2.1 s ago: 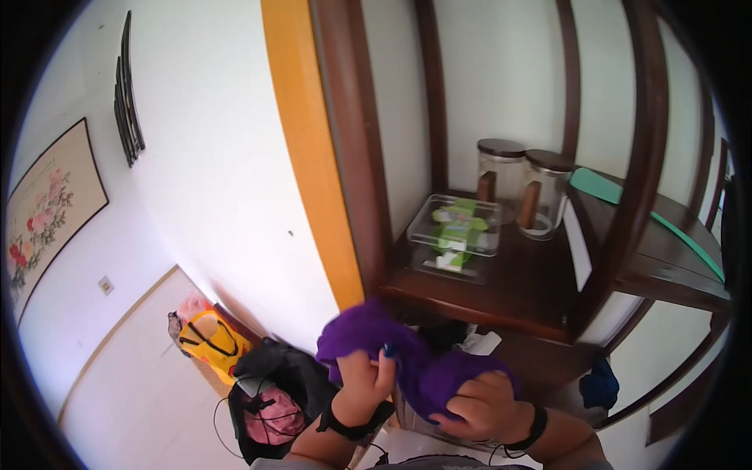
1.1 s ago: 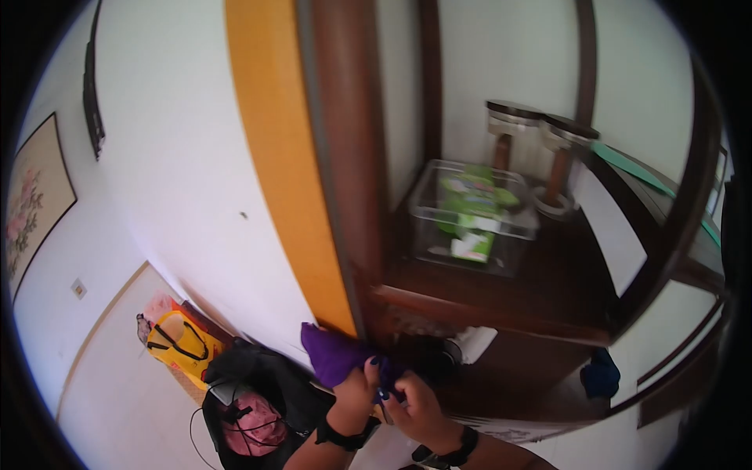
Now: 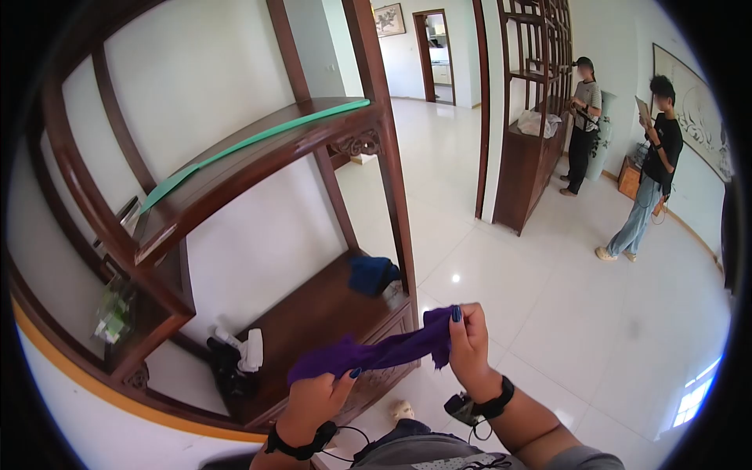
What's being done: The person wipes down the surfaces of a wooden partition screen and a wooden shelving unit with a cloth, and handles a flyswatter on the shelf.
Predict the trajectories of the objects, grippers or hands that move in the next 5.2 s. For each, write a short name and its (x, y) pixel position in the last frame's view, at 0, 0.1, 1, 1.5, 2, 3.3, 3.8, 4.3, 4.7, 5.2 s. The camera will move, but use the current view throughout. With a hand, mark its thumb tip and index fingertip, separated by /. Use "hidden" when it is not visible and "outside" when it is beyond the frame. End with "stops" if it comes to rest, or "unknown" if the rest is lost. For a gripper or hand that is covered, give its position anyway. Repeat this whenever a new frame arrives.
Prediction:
purple cloth: (374, 352) (364, 331) (285, 153) (250, 163) (311, 207) (465, 285) (416, 334) (347, 370) (349, 372) (344, 361)
green plastic flyswatter: (235, 149) (235, 149) (235, 149) (235, 149) (212, 210) (390, 270) (369, 290) (310, 296) (293, 292) (315, 304)
left hand: (351, 379)/(336, 383) (348, 364)/(329, 376) (257, 187)/(247, 174) (251, 184)/(235, 163) (315, 222)/(308, 205) (447, 273)/(431, 261) (410, 321)/(401, 308) (340, 355)/(329, 340) (328, 345)/(322, 335) (323, 343)/(314, 330)
right hand: (453, 316)/(452, 318) (438, 281)/(440, 284) (365, 153)/(352, 132) (322, 144)/(322, 110) (388, 179)/(384, 162) (518, 337)/(519, 328) (450, 377)/(454, 364) (414, 393)/(417, 388) (417, 388)/(420, 382) (421, 382)/(425, 375)

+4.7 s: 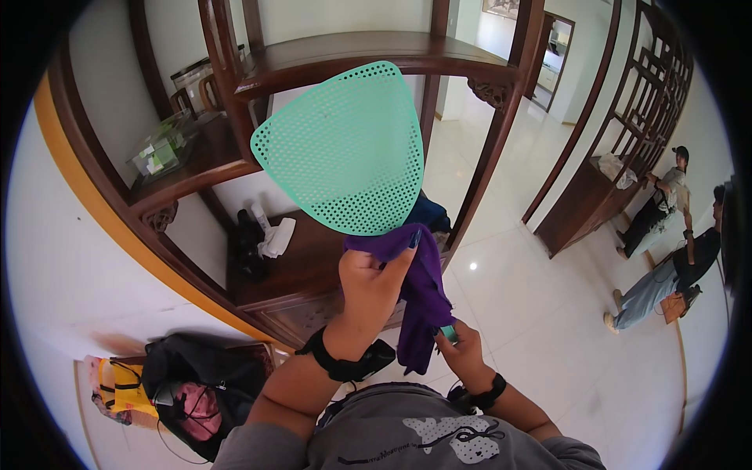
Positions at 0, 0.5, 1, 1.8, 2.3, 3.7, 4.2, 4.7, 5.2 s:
purple cloth: (419, 280) (421, 266) (415, 251) (414, 242) (422, 259) (443, 303) (479, 322) (480, 311) (497, 368)
green plastic flyswatter: (364, 194) (381, 211) (427, 221) (398, 206) (404, 211) (395, 248) (418, 215) (462, 239) (588, 340)
left hand: (412, 245)/(410, 233) (411, 240)/(407, 225) (382, 220)/(378, 213) (393, 240)/(410, 219) (392, 214)/(384, 201) (435, 280)/(440, 279) (474, 303)/(472, 307) (475, 287)/(476, 273) (500, 362)/(501, 358)
right hand: (436, 335)/(440, 331) (441, 331)/(446, 327) (462, 327)/(469, 328) (473, 324)/(473, 313) (464, 340)/(457, 347) (461, 347)/(457, 359) (474, 344)/(466, 351) (518, 355)/(524, 333) (587, 344)/(590, 330)

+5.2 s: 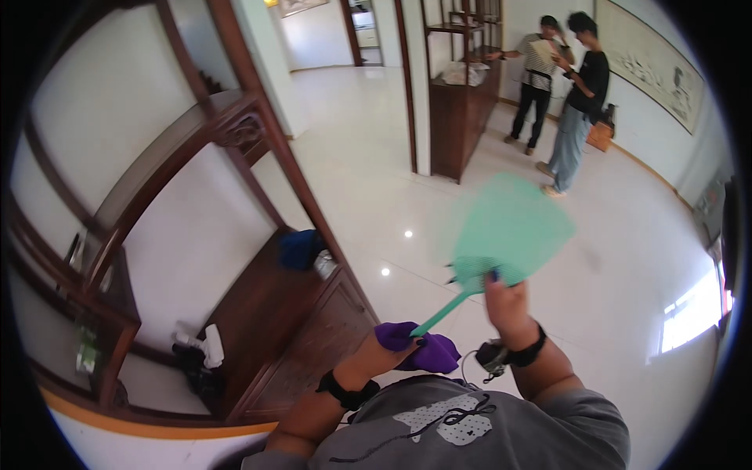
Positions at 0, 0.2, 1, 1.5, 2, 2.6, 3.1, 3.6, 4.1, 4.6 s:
purple cloth: (423, 347) (384, 346) (372, 345) (395, 311) (431, 325) (387, 326) (295, 334) (228, 337) (238, 309) (202, 206)
green plastic flyswatter: (482, 276) (482, 271) (483, 191) (336, 219) (311, 263) (246, 299) (175, 150) (141, 156) (144, 161) (168, 145)
left hand: (421, 341)/(421, 336) (404, 344)/(405, 339) (386, 341)/(387, 335) (416, 314)/(414, 293) (427, 306)/(426, 300) (402, 321)/(402, 320) (303, 325)/(315, 327) (224, 327)/(234, 322) (233, 303)/(242, 302) (241, 212)/(237, 193)
right hand: (487, 277)/(480, 263) (485, 263)/(470, 249) (379, 325)/(362, 322) (427, 306)/(428, 303) (443, 320)/(445, 312) (415, 312)/(414, 306) (334, 138)/(330, 135) (217, 84)/(216, 81) (227, 90)/(227, 83) (303, 135)/(299, 130)

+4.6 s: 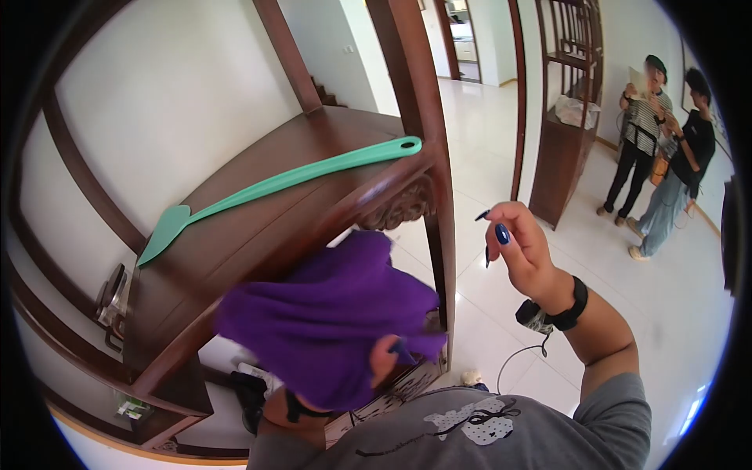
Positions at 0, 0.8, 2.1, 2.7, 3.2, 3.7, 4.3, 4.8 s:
purple cloth: (329, 320) (430, 236) (437, 249) (452, 278) (454, 265) (453, 250) (456, 285) (434, 337)
left hand: (400, 350)/(389, 308) (482, 237)/(436, 202) (451, 227)/(431, 210) (455, 280)/(452, 263) (457, 247)/(445, 234) (461, 219)/(447, 211) (458, 270)/(441, 258) (453, 332)/(440, 310)
right hand: (498, 234)/(487, 220) (495, 224)/(490, 238) (454, 285)/(440, 252) (453, 284)/(441, 266) (461, 263)/(461, 260) (462, 268)/(460, 262) (466, 286)/(465, 286) (457, 335)/(457, 337)

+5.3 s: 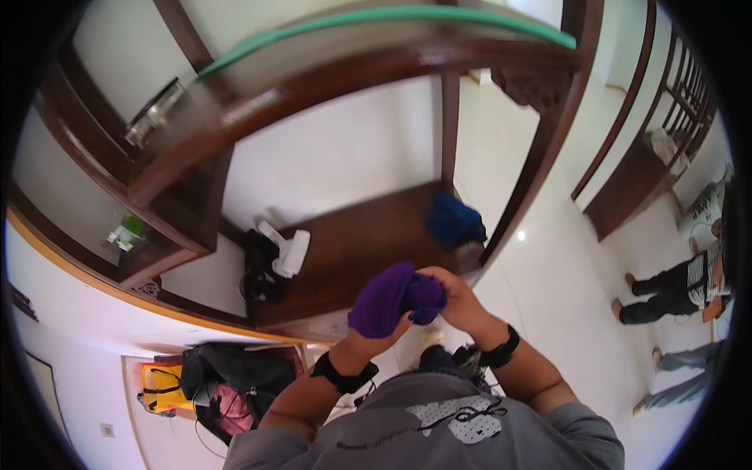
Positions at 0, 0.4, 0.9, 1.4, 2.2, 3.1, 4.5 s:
purple cloth: (394, 298) (373, 269) (371, 267) (305, 295) (274, 311) (376, 280) (199, 340)
left hand: (412, 317)/(404, 277) (391, 278)/(390, 261) (399, 278)/(392, 262) (321, 307)/(313, 284) (288, 327)/(285, 305) (391, 302)/(399, 285) (211, 338)/(204, 325)
right hand: (417, 302)/(410, 280) (403, 273)/(399, 249) (398, 265)/(398, 252) (335, 298)/(336, 286) (296, 314)/(300, 301) (397, 286)/(407, 278) (255, 341)/(245, 319)

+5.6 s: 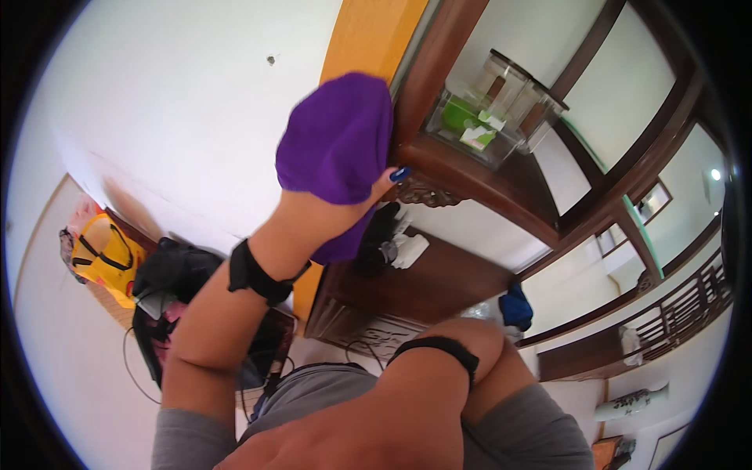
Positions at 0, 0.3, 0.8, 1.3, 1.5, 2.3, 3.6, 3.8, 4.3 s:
purple cloth: (337, 147) (373, 119) (393, 50) (425, 113) (404, 151) (496, 226) (570, 242) (586, 232) (540, 243)
left hand: (390, 166)/(380, 105) (423, 146)/(438, 97) (462, 66)/(454, 6) (454, 156)/(479, 110) (429, 178)/(458, 146) (517, 244)/(531, 228) (584, 256)/(588, 222) (580, 252)/(584, 221) (546, 266)/(561, 238)

